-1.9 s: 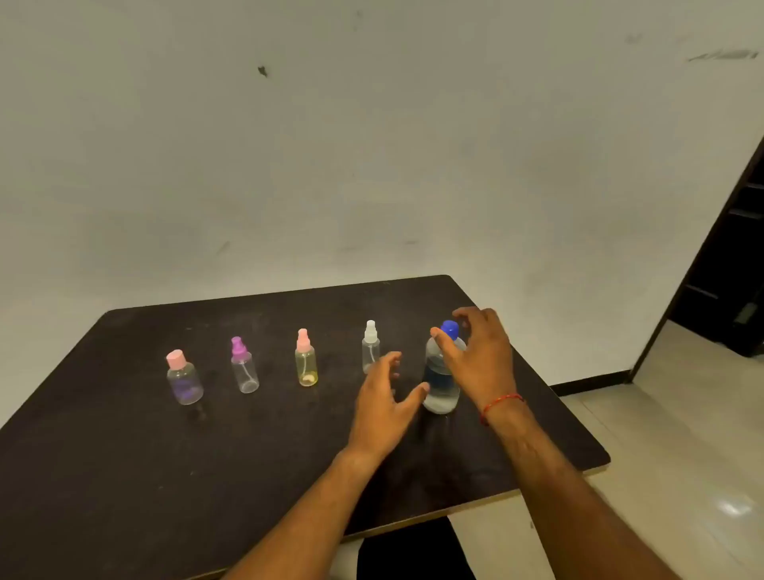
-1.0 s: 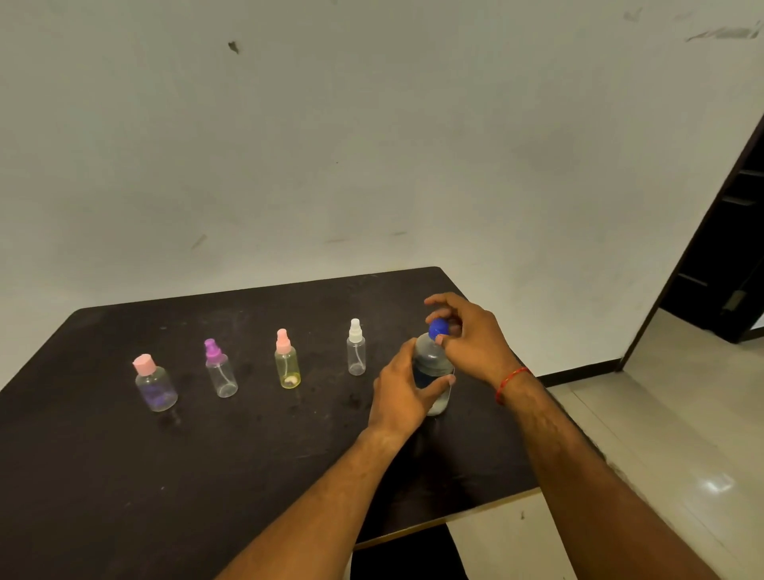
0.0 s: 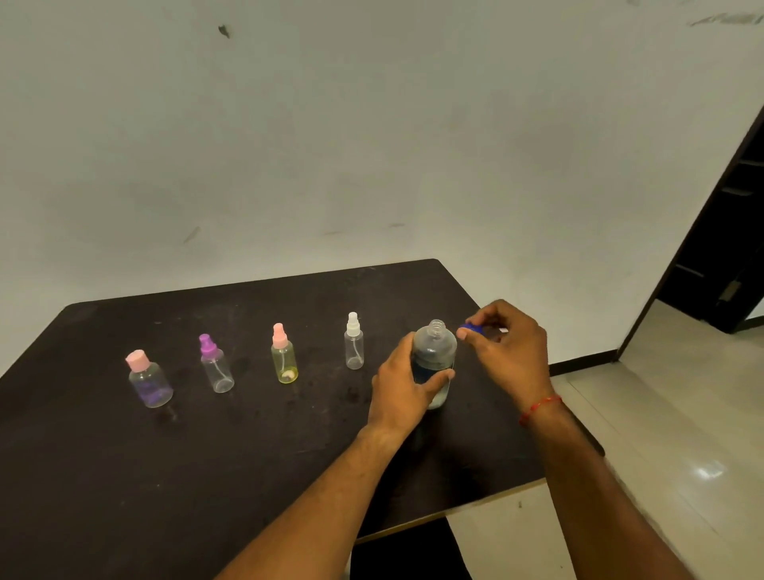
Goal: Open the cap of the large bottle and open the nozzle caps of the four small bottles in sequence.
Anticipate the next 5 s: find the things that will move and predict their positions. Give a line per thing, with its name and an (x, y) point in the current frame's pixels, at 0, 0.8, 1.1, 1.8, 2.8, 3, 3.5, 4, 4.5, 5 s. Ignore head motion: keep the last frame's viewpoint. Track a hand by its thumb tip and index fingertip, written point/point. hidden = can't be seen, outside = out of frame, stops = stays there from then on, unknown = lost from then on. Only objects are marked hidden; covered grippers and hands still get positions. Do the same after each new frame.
blue screw cap: (474, 329) (465, 415) stops
small clear spray bottle: (353, 350) (353, 350) (353, 350) (344, 363) (337, 366) (340, 362) (337, 360) (336, 361) (336, 358) (334, 350)
white spray nozzle cap: (352, 322) (352, 322) (352, 322) (358, 334) (351, 339) (357, 330) (351, 328) (353, 328) (354, 325) (383, 306)
left hand: (455, 371)/(428, 332) (363, 364)/(351, 357) (364, 349)/(330, 333) (363, 361)/(354, 351) (355, 369)/(350, 352) (356, 367)/(352, 346) (355, 362)/(350, 346) (353, 360)/(354, 346) (357, 360)/(353, 343) (350, 359)/(339, 347)
right hand: (460, 330)/(472, 324) (461, 425)/(481, 389) (477, 426)/(489, 396) (347, 351)/(361, 328) (342, 359)/(335, 347) (335, 339)/(349, 328) (343, 346)/(341, 331) (332, 348)/(328, 318) (331, 336)/(344, 327) (384, 316)/(364, 300)

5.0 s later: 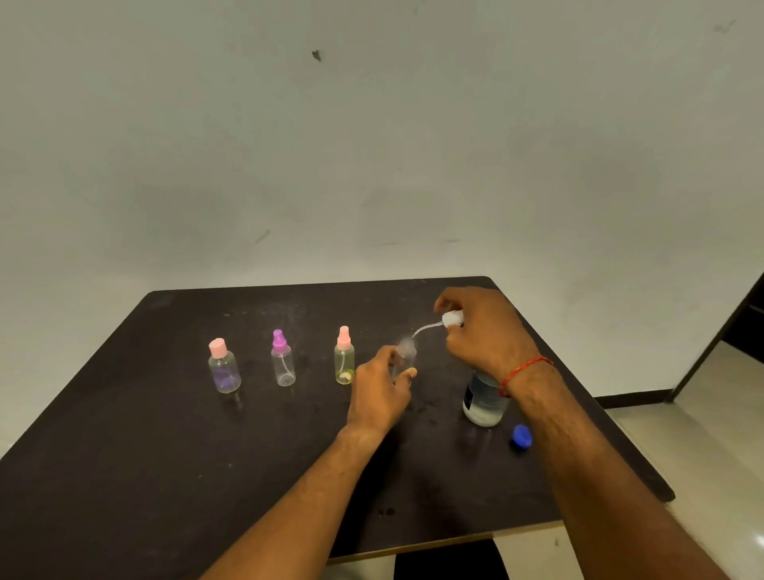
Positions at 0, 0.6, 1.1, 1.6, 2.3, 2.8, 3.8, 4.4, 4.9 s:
white spray nozzle cap: (452, 319) (428, 377) (423, 370) (424, 375) stops
left hand: (411, 368)/(401, 355) (403, 368)/(393, 360) (410, 366)/(401, 357) (414, 366)/(403, 355) (396, 372)/(373, 349) (349, 373)/(322, 357) (353, 372)/(347, 362) (351, 369)/(347, 354) (354, 368)/(347, 353)
right hand: (454, 329)/(436, 311) (425, 385)/(431, 371) (424, 373)/(430, 369) (424, 376)/(433, 372) (422, 381)/(430, 375) (410, 354)/(420, 357) (337, 342)/(348, 348) (342, 347)/(341, 341) (345, 344)/(334, 338)

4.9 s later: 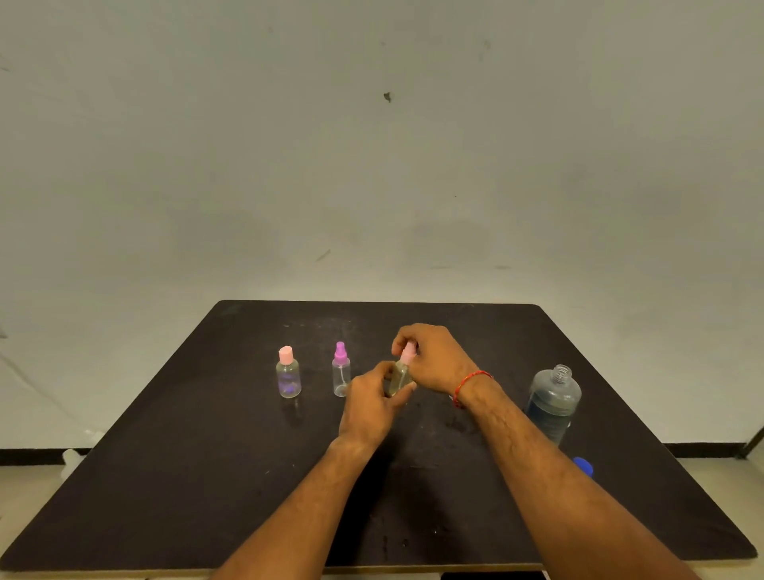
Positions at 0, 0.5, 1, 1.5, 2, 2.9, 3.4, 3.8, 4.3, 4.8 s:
small yellowish spray bottle: (398, 378) (398, 372) (397, 369) (398, 371) (398, 367) (378, 383) stops
light pink spray nozzle cap: (407, 353) (416, 341) (449, 352) (429, 399) (425, 398) stops
left hand: (412, 384)/(405, 369) (409, 380)/(401, 368) (405, 376)/(394, 368) (405, 381)/(395, 372) (408, 378)/(395, 368) (371, 390)/(359, 387) (356, 377)/(335, 360) (357, 374)/(349, 369) (343, 386)/(339, 363) (343, 380)/(337, 361)
right hand: (406, 360)/(395, 353) (416, 352)/(404, 340) (443, 353)/(445, 346) (428, 397)/(433, 401) (422, 396)/(429, 400) (407, 389)/(423, 391) (374, 369)/(385, 367) (346, 354)/(363, 343) (341, 370)/(336, 361) (338, 371)/(325, 350)

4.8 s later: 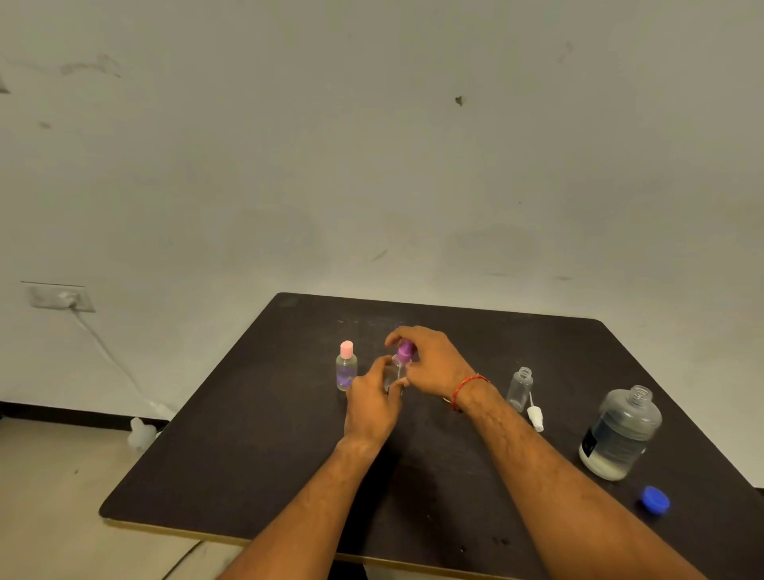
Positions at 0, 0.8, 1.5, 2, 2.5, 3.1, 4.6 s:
purple spray nozzle cap: (405, 352) (415, 346) (434, 380) (423, 398) (421, 395) (417, 396) hidden
left hand: (403, 379)/(397, 360) (406, 385)/(393, 364) (399, 377)/(390, 368) (400, 378)/(394, 368) (401, 377)/(393, 364) (395, 383)/(380, 362) (351, 365)/(345, 352)
right hand: (400, 370)/(389, 348) (414, 358)/(402, 347) (429, 376)/(438, 383) (421, 395)/(427, 402) (419, 391)/(425, 397) (415, 392)/(422, 400) (335, 346)/(344, 346)

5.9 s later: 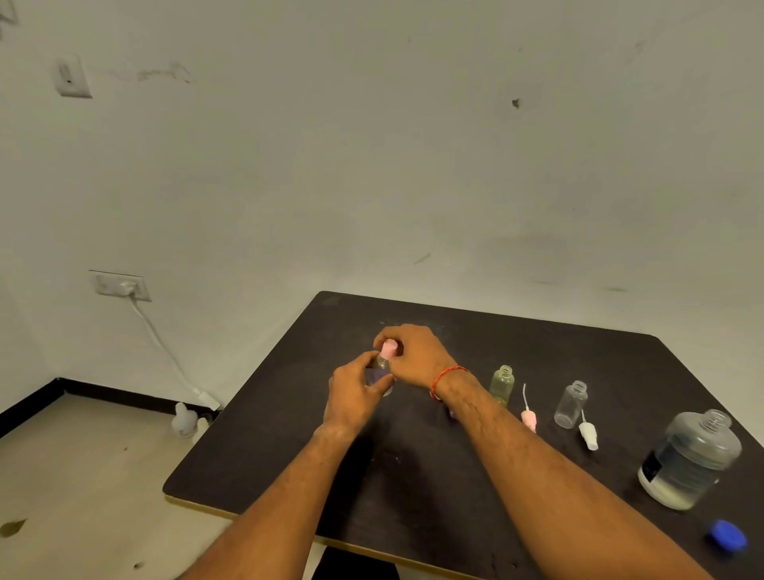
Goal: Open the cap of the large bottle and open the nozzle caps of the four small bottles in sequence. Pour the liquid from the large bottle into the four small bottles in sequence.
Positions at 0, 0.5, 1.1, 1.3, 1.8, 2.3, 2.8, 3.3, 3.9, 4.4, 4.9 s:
large clear bottle with blue label: (689, 460) (689, 460) (689, 460) (689, 460) (689, 460) (689, 460) (689, 460) (689, 460) (689, 460) (689, 455) (686, 441)
small clear spray bottle: (571, 405) (571, 405) (571, 405) (571, 405) (571, 405) (571, 405) (571, 405) (571, 405) (571, 405) (571, 401) (583, 388)
pink round cap: (389, 348) (396, 346) (411, 380) (405, 387) stops
left hand: (395, 375)/(385, 356) (397, 376)/(385, 354) (394, 370)/(380, 349) (389, 373)/(376, 352) (388, 375)/(378, 354) (390, 373)/(383, 352) (377, 373)/(362, 348) (456, 389)/(459, 392) (577, 417)/(554, 392) (587, 414)/(576, 398) (600, 402)/(587, 381)
right hand: (384, 363)/(375, 348) (394, 361)/(387, 351) (409, 377)/(412, 374) (403, 385)/(402, 383) (408, 384)/(407, 381) (407, 384)/(410, 378) (409, 399)/(415, 382) (494, 420)/(502, 411) (644, 452)/(656, 445) (651, 458)/(721, 435) (656, 444)/(711, 415)

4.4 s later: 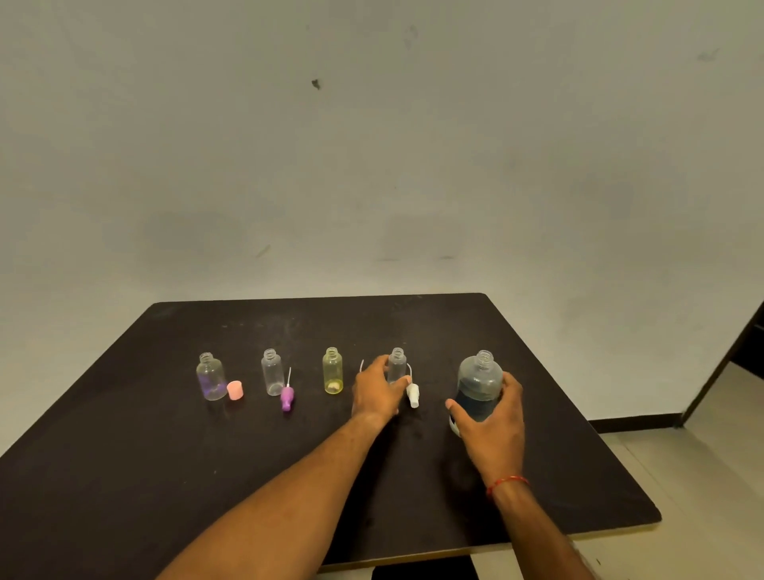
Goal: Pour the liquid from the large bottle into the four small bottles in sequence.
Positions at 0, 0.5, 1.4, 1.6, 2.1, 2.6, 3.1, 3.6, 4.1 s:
large clear bottle with blue label: (477, 392) (474, 381) (449, 334) (448, 330) (453, 326) stops
small clear spray bottle: (396, 367) (401, 354) (397, 341) stops
left hand: (408, 376)/(399, 364) (413, 363)/(403, 347) (405, 350)/(398, 322) (405, 349)/(397, 321) (408, 350)/(405, 326) stops
right hand: (446, 403)/(493, 370) (447, 390)/(485, 356) (441, 356)/(448, 305) (442, 352)/(448, 299) (454, 350)/(453, 294) (458, 342)/(453, 286) stops

